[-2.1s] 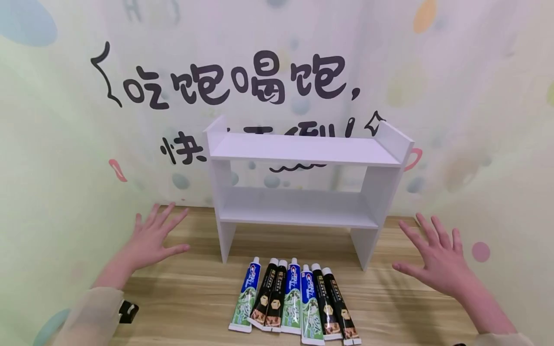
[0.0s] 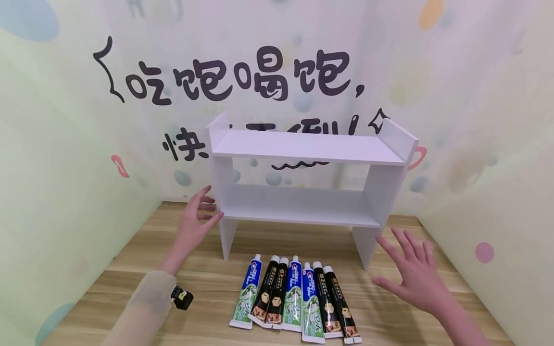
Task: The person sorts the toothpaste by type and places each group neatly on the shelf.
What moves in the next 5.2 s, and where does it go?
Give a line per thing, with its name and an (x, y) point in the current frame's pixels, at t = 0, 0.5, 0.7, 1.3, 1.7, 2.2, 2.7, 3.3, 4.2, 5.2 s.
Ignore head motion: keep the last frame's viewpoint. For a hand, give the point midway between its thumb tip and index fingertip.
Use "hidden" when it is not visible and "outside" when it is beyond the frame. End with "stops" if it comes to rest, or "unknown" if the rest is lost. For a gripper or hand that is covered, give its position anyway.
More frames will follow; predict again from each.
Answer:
right hand: (374, 259) (366, 265) (364, 267) (349, 273) (343, 275) (340, 282) (339, 286) (337, 289) (337, 303) (339, 309)

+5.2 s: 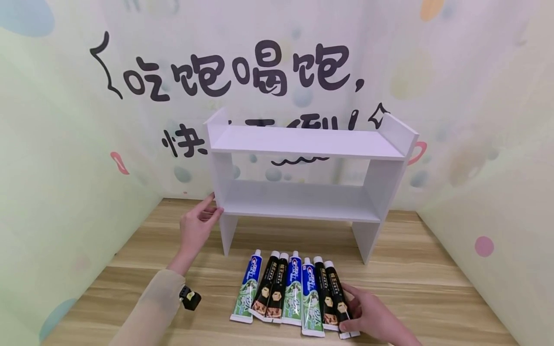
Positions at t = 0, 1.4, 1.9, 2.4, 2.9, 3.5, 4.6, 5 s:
black toothpaste tube: (339, 299) (342, 291) (341, 279) (331, 266) (329, 246) (328, 213) (316, 127) (300, 105)
right hand: (338, 304) (350, 302) (349, 293) (338, 282) (338, 264) (335, 233) (320, 146) (303, 125)

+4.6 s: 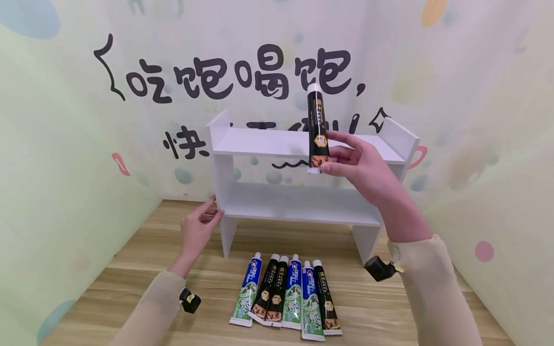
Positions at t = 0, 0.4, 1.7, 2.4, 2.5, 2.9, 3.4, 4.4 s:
black toothpaste tube: (318, 130) (302, 108) (251, 112) (244, 119) (243, 122) (238, 130) (234, 135) (233, 135)
right hand: (322, 149) (305, 128) (251, 124) (240, 130) (240, 133) (237, 138) (233, 141) (232, 142)

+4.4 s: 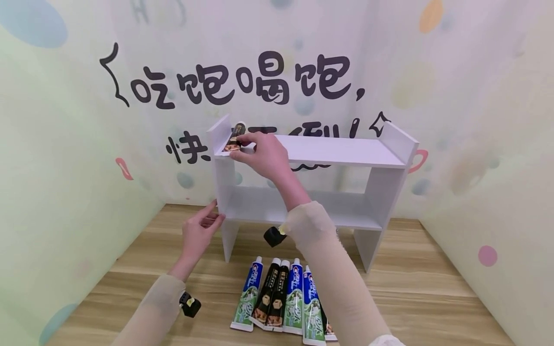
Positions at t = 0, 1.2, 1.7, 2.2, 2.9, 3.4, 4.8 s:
black toothpaste tube: (326, 318) (326, 318) (326, 318) (326, 318) (326, 318) (326, 318) (327, 296)
right hand: (233, 147) (259, 137) (284, 159) (306, 189) (322, 244) (328, 268) (327, 302)

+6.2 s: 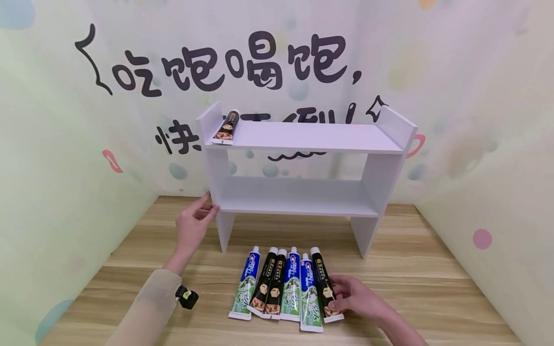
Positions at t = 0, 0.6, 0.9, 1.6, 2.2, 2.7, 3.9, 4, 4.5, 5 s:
black toothpaste tube: (325, 284) (328, 267) (332, 257) (332, 231) (329, 183) (321, 140) (290, 105) (289, 106) (283, 114) (283, 116)
right hand: (327, 290) (331, 275) (334, 266) (337, 241) (332, 197) (323, 154) (292, 115) (291, 116) (287, 118) (286, 123)

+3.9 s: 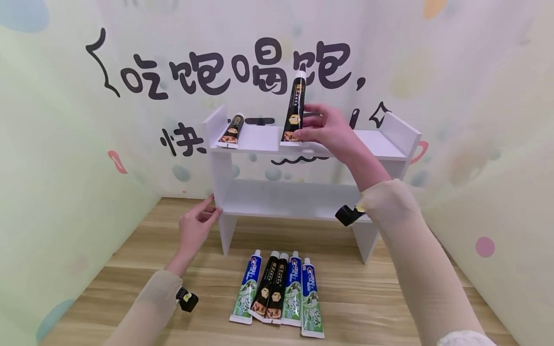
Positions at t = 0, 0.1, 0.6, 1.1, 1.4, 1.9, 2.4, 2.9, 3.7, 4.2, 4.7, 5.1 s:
black toothpaste tube: (295, 110) (294, 111) (288, 118) (287, 121) (287, 124) (281, 132) stops
right hand: (297, 120) (296, 120) (292, 122) (290, 127) (288, 130) (283, 138) (281, 139) (281, 141) (284, 140) (289, 168) (285, 206) (285, 222)

